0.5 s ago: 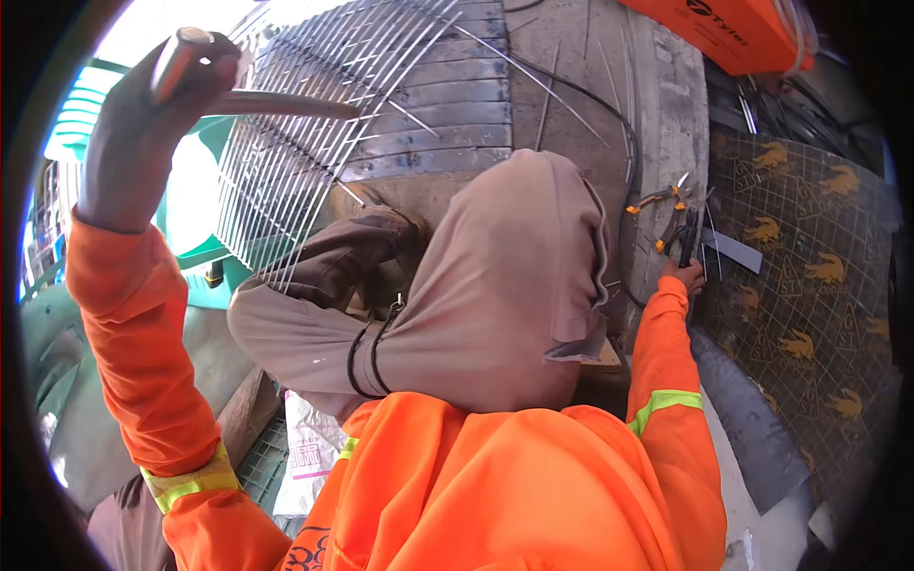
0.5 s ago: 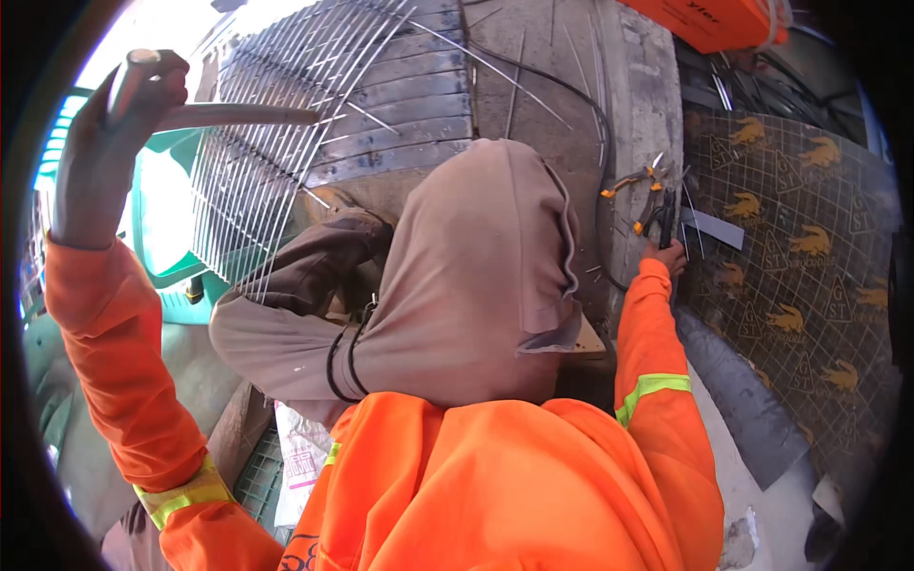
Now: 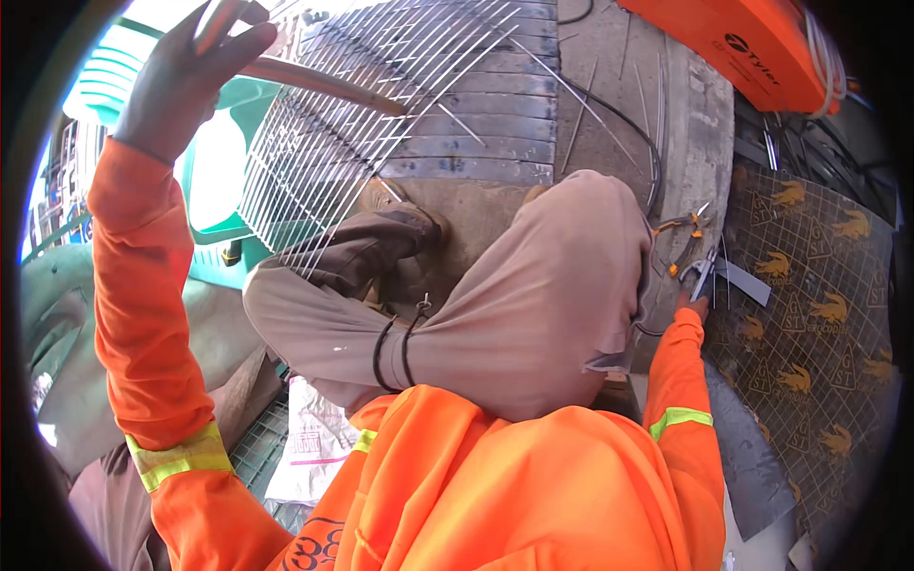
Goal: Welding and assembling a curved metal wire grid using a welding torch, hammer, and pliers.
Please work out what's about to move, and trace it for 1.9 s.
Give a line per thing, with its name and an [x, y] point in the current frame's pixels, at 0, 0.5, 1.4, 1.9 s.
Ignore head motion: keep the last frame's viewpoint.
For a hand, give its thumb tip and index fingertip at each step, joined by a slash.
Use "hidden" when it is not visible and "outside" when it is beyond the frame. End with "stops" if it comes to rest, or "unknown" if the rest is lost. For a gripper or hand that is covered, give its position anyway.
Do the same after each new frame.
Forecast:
black welding electrode holder: [701, 278] [754, 283] [615, 67] [618, 51]
metal hammer: [293, 76] [283, 95] [292, 87] [291, 90]
left hand: [237, 54]/[245, 31] [270, 58]/[253, 56] [277, 48]/[260, 46] [279, 50]/[262, 50]
right hand: [681, 290]/[699, 290] [710, 284]/[726, 276] [622, 109]/[647, 77] [627, 91]/[652, 65]

